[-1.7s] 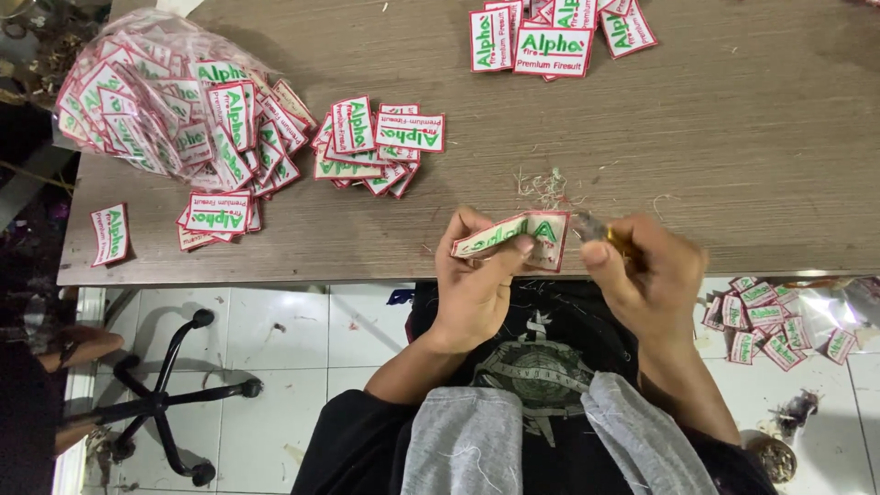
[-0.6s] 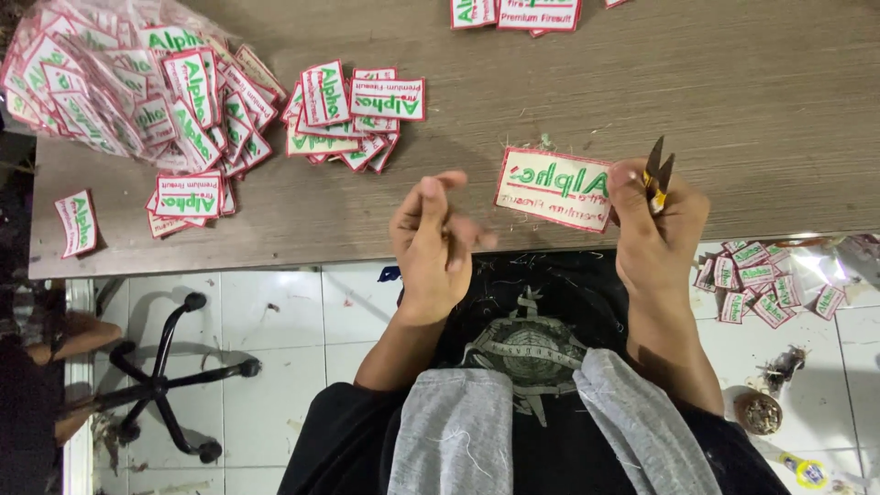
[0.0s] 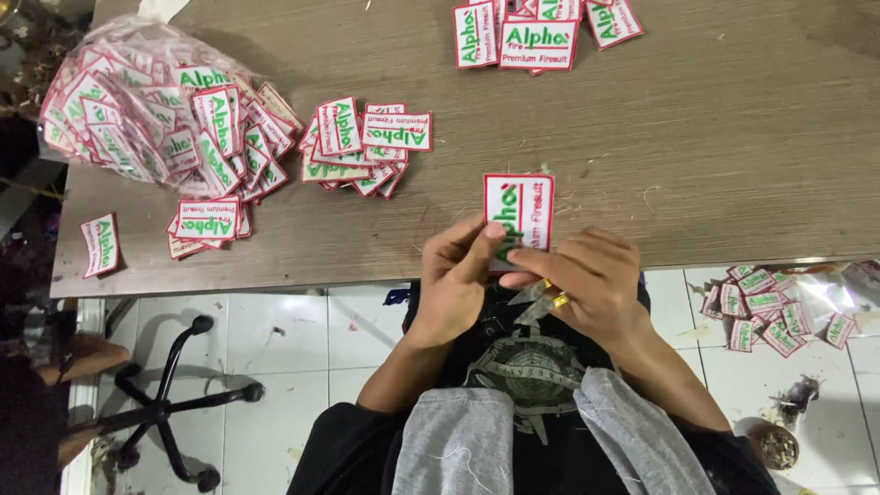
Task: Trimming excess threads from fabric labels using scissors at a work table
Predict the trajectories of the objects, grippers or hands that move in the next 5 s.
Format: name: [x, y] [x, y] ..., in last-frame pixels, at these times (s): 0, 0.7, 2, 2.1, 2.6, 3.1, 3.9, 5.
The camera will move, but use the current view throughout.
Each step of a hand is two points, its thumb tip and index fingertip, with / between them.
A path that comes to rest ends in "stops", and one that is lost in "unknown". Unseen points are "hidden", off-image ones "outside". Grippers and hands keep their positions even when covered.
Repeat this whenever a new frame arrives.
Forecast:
right hand: [502, 279]/[506, 253] [559, 228]/[566, 218] [539, 234]/[571, 229] [535, 236]/[570, 231] [537, 242]/[564, 246] [538, 237]/[566, 250] [538, 251]/[576, 246] [544, 240]/[568, 242]

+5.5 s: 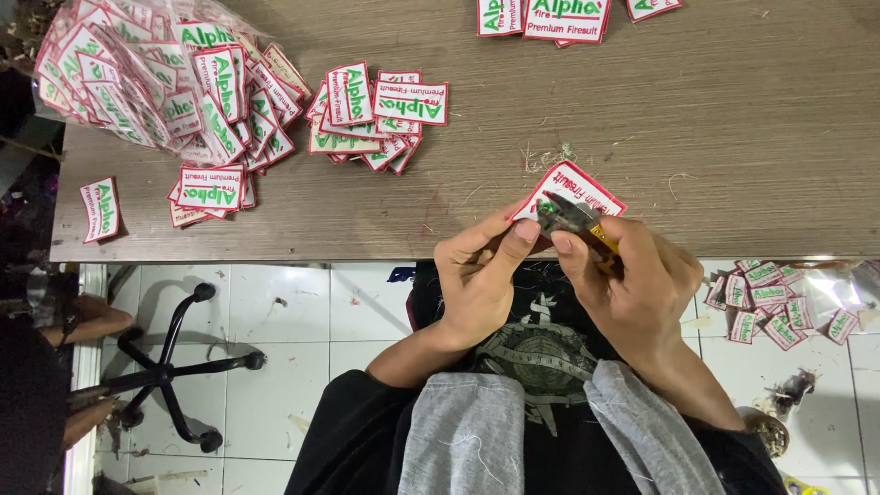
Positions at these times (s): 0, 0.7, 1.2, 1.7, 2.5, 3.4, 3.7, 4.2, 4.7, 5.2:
left hand: [535, 224]/[529, 195] [531, 235]/[537, 212] [528, 243]/[537, 225] [526, 227]/[529, 219] [529, 235]/[537, 228] [557, 247]/[555, 246] [558, 244]/[548, 258] [567, 253]/[560, 249] [552, 241]/[558, 195] [547, 239]/[551, 206]
right hand: [568, 233]/[598, 232] [567, 260]/[619, 224] [593, 212]/[572, 215] [570, 249]/[609, 240] [574, 241]/[601, 211] [576, 245]/[640, 175] [763, 186]/[694, 168] [631, 190]/[613, 205] [588, 236]/[628, 218] [594, 237]/[628, 227]

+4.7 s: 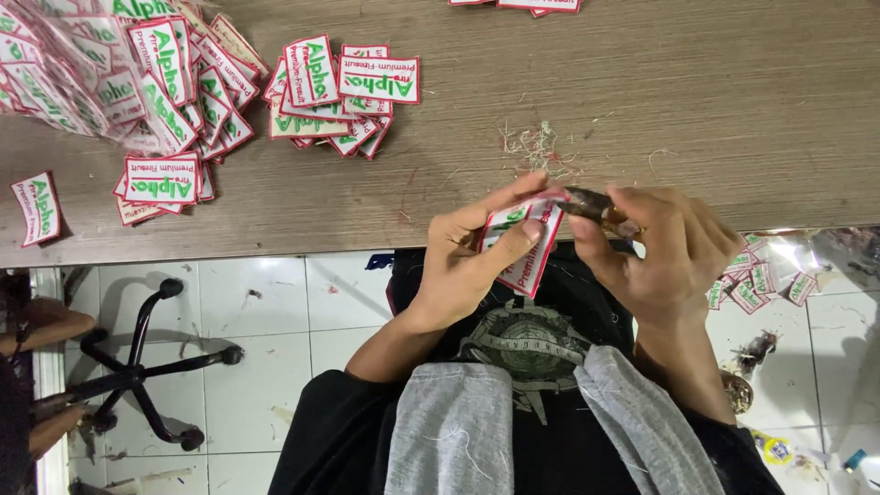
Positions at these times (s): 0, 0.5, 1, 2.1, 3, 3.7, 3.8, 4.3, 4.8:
left hand: [539, 227]/[543, 176] [534, 224]/[536, 188] [531, 221]/[525, 172] [528, 225]/[519, 186] [530, 229]/[528, 210] [526, 230]/[519, 255] [527, 233]/[534, 244] [574, 288]/[581, 269] [552, 236]/[552, 241]
right hand: [576, 219]/[615, 198] [582, 219]/[617, 208] [566, 219]/[605, 216] [570, 233]/[608, 217] [560, 243]/[597, 214] [556, 234]/[600, 224] [554, 240]/[599, 217] [598, 181]/[595, 193] [613, 207]/[610, 164]

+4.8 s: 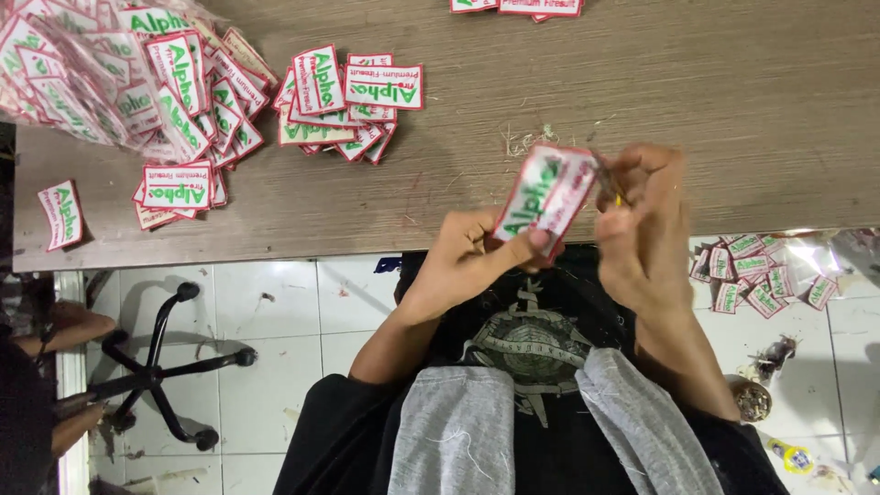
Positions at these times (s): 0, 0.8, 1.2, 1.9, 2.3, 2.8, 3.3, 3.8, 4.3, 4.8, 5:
left hand: [552, 238]/[553, 243] [529, 225]/[505, 257] [520, 227]/[525, 227] [510, 227]/[515, 251] [527, 232]/[537, 224] [514, 215]/[515, 193] [515, 221]/[517, 182] [523, 256]/[533, 233] [528, 224]/[530, 195] [510, 218]/[516, 194] [513, 218]/[517, 192]
right hand: [611, 209]/[610, 167] [566, 216]/[611, 208] [574, 232]/[598, 207] [580, 229]/[612, 200] [569, 220]/[562, 215] [608, 264]/[608, 218] [555, 222]/[571, 197] [564, 257]/[580, 220] [541, 246]/[566, 204] [624, 227]/[637, 165] [561, 237]/[586, 205]

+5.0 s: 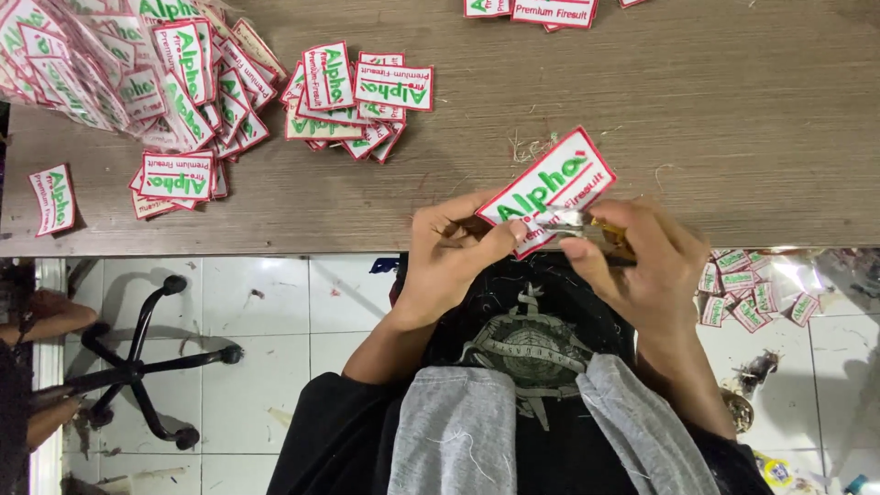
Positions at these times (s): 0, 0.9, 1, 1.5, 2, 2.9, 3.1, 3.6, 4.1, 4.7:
left hand: [523, 223]/[527, 198] [524, 231]/[517, 202] [528, 232]/[523, 205] [524, 233]/[500, 200] [536, 245]/[517, 211] [536, 222]/[534, 201] [535, 216]/[529, 195] [550, 233]/[545, 209] [568, 295]/[575, 276] [549, 244]/[548, 240]
right hand: [569, 244]/[594, 214] [561, 242]/[601, 228] [559, 241]/[599, 228] [554, 237]/[577, 236] [570, 200]/[580, 212] [629, 201]/[610, 178] [571, 240]/[609, 210] [563, 215]/[570, 189] [647, 174]/[657, 195] [646, 171]/[638, 179]

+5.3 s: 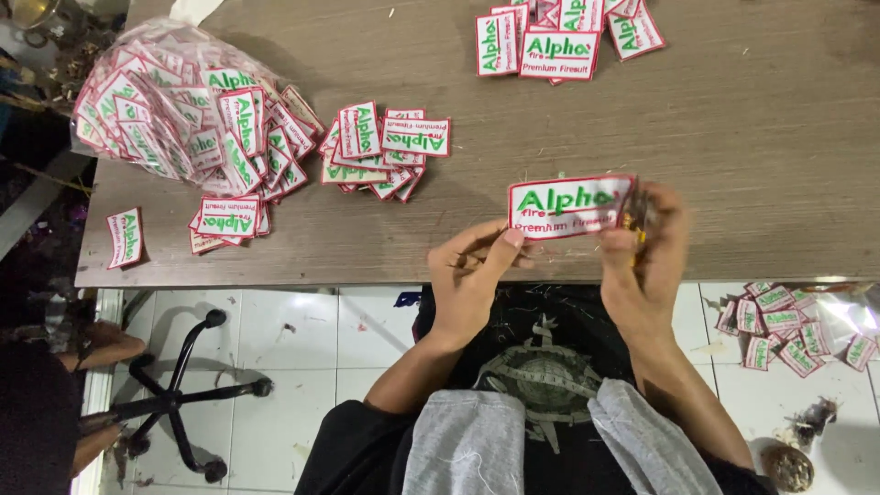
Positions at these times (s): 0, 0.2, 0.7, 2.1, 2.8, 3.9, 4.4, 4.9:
left hand: [525, 234]/[524, 220] [520, 233]/[520, 218] [529, 247]/[535, 235] [521, 247]/[528, 230] [511, 253]/[527, 249] [545, 277]/[548, 273] [554, 274]/[555, 250] [526, 271]/[524, 242]
right hand: [615, 229]/[633, 198] [599, 259]/[630, 229] [557, 255]/[575, 235] [563, 270]/[588, 261] [576, 278]/[598, 284] [549, 285]/[596, 239] [562, 244]/[578, 235] [583, 234]/[593, 242]

